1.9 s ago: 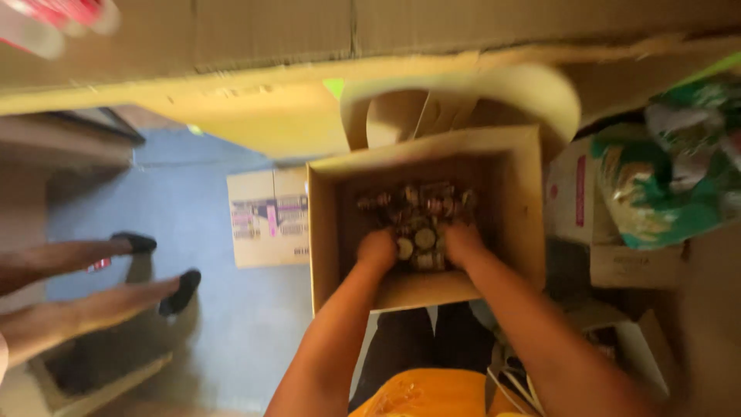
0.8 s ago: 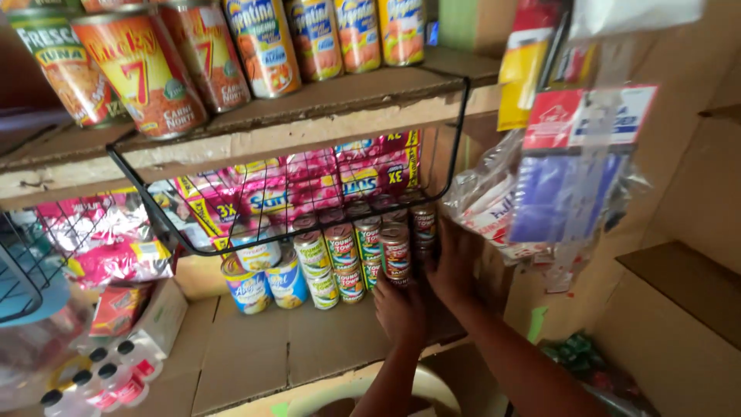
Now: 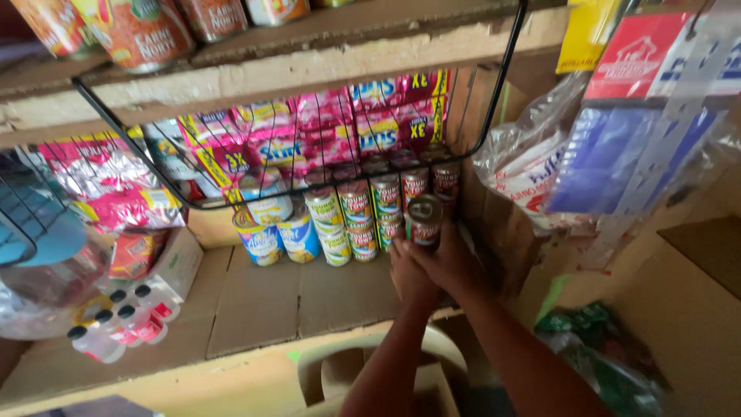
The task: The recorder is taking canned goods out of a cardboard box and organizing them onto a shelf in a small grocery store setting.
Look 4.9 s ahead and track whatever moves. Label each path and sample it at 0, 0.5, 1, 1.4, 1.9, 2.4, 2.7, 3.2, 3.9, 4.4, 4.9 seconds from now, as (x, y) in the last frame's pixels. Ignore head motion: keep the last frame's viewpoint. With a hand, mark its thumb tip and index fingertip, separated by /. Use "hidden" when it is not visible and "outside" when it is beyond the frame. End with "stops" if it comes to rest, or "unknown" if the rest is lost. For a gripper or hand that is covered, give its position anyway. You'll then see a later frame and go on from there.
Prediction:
stack of red sardine cans: (424, 226) (401, 368) outside hidden hidden hidden hidden hidden hidden hidden hidden
stack of red sardine cans: (450, 270) (455, 330) outside hidden hidden hidden hidden hidden hidden hidden hidden
stack of white and green cans: (329, 227) (329, 227) (329, 227) (329, 227) (329, 227) (306, 235) (306, 241) (279, 251) (267, 270) (286, 294) outside
stack of green sardine cans: (359, 221) (359, 221) (359, 221) (359, 221) (359, 221) (359, 221) (314, 243) (316, 232) (317, 236) (373, 316) outside
left hand: (437, 249)/(401, 230) (420, 383)/(398, 339) outside outside (350, 303)/(340, 285) (350, 242)/(309, 229) (345, 246)/(315, 237) (324, 255)/(304, 250) (322, 275)/(302, 266) (342, 299)/(313, 275) outside
right hand: (407, 248)/(435, 207) (433, 356)/(439, 324) outside outside (380, 342)/(382, 327) (352, 235)/(348, 190) (348, 236)/(346, 200) (345, 238)/(352, 201) (349, 243)/(357, 208) (394, 333)/(438, 290) outside/(406, 415)

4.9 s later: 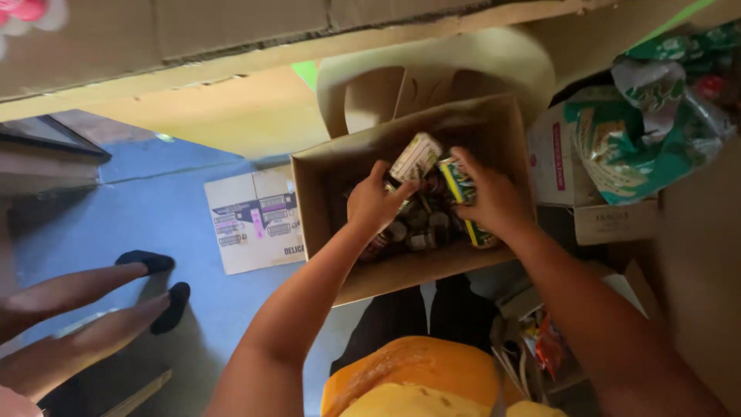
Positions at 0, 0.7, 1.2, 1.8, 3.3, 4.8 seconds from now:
stack of green sardine cans: outside outside outside outside outside (372, 212)
left hand: (417, 184)/(392, 165) (422, 200)/(398, 187) (439, 140)/(443, 131) outside outside (374, 199)/(364, 210)
right hand: (456, 210)/(457, 145) (434, 203)/(432, 181) (430, 136)/(433, 131) outside outside (395, 213)/(404, 158)

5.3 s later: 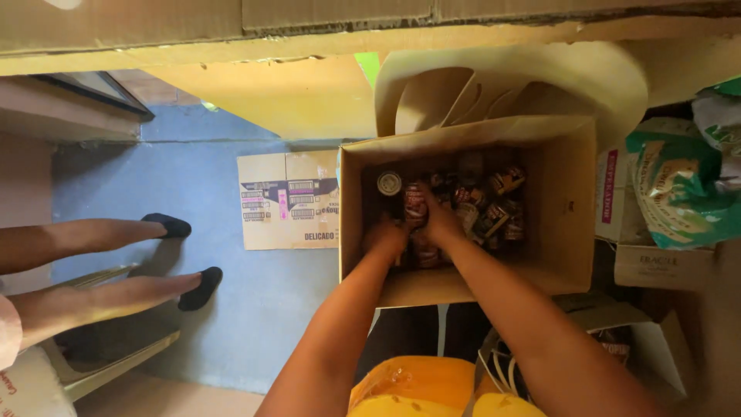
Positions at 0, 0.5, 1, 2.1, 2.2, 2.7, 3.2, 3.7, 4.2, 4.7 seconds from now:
left hand: (410, 219)/(392, 223) (445, 165)/(440, 162) outside outside outside unknown
right hand: (412, 236)/(421, 181) (444, 174)/(448, 156) outside outside outside outside outside outside outside outside

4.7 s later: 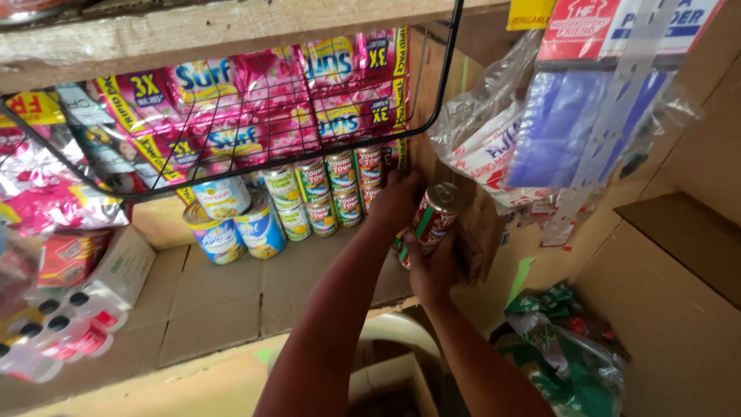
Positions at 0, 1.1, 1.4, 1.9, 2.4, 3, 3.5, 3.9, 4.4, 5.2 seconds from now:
stack of red sardine cans: (431, 222) outside outside outside hidden hidden hidden hidden hidden hidden
stack of dark red sardine cans: (402, 214) outside outside hidden hidden hidden hidden hidden hidden hidden
stack of red sardine cans: (372, 177) (372, 177) (372, 177) (372, 177) (372, 177) (372, 177) (372, 177) (360, 182) (324, 211) (319, 213)
left hand: (415, 197)/(416, 180) outside outside outside (301, 361)/(301, 356) (352, 231)/(324, 201) (351, 235)/(321, 203) (349, 232)/(321, 202) (338, 226)/(310, 196) (330, 223)/(313, 211)
right hand: (409, 237)/(448, 215) outside outside outside (315, 399)/(313, 375) (372, 199)/(383, 179) (350, 167)/(363, 148) (355, 178)/(368, 156) (332, 220)/(329, 196) (338, 185)/(351, 158)

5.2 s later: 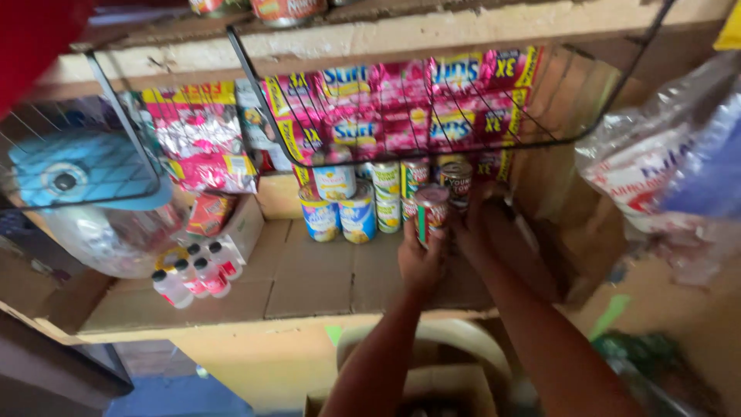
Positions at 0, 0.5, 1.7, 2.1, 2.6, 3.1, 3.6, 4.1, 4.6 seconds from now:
stack of red sardine cans: (432, 218) (426, 320) outside hidden hidden hidden hidden hidden hidden
stack of green sardine cans: (456, 191) (479, 325) outside hidden hidden hidden hidden hidden hidden
stack of green sardine cans: (413, 188) (413, 188) (413, 188) (413, 188) (413, 188) (415, 184) (409, 194) (378, 211) (383, 211)
stack of white and green cans: (388, 198) (388, 198) (388, 198) (388, 198) (388, 198) (388, 198) (388, 198) (388, 198) (387, 169)
left hand: (441, 229)/(422, 214) (432, 315)/(425, 285) outside outside (421, 247)/(408, 221) (417, 240)/(393, 212) (410, 234)/(378, 203) (395, 234)/(376, 211) (399, 235)/(378, 213)
right hand: (452, 193)/(468, 167) (485, 318)/(481, 295) outside outside (436, 247)/(437, 237) (403, 191)/(424, 165) (407, 215)/(413, 192) (407, 194)/(402, 191) (390, 172)/(392, 163)

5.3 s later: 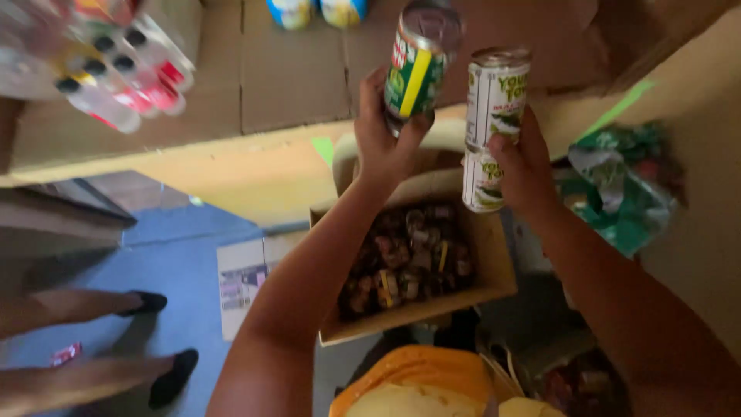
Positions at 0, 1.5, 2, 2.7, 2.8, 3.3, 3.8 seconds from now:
stack of white and green cans: (492, 127) (397, 282) hidden hidden hidden hidden hidden
blue and yellow Angel milk can: (291, 12) (291, 12) (291, 12) outside outside outside (309, 8)
left hand: (415, 112)/(388, 71) (364, 231)/(356, 216) (297, 26)/outside outside outside outside (324, 27)/outside
right hand: (493, 136)/(499, 101) (369, 241)/(363, 230) (348, 58)/(360, 13) outside outside outside outside

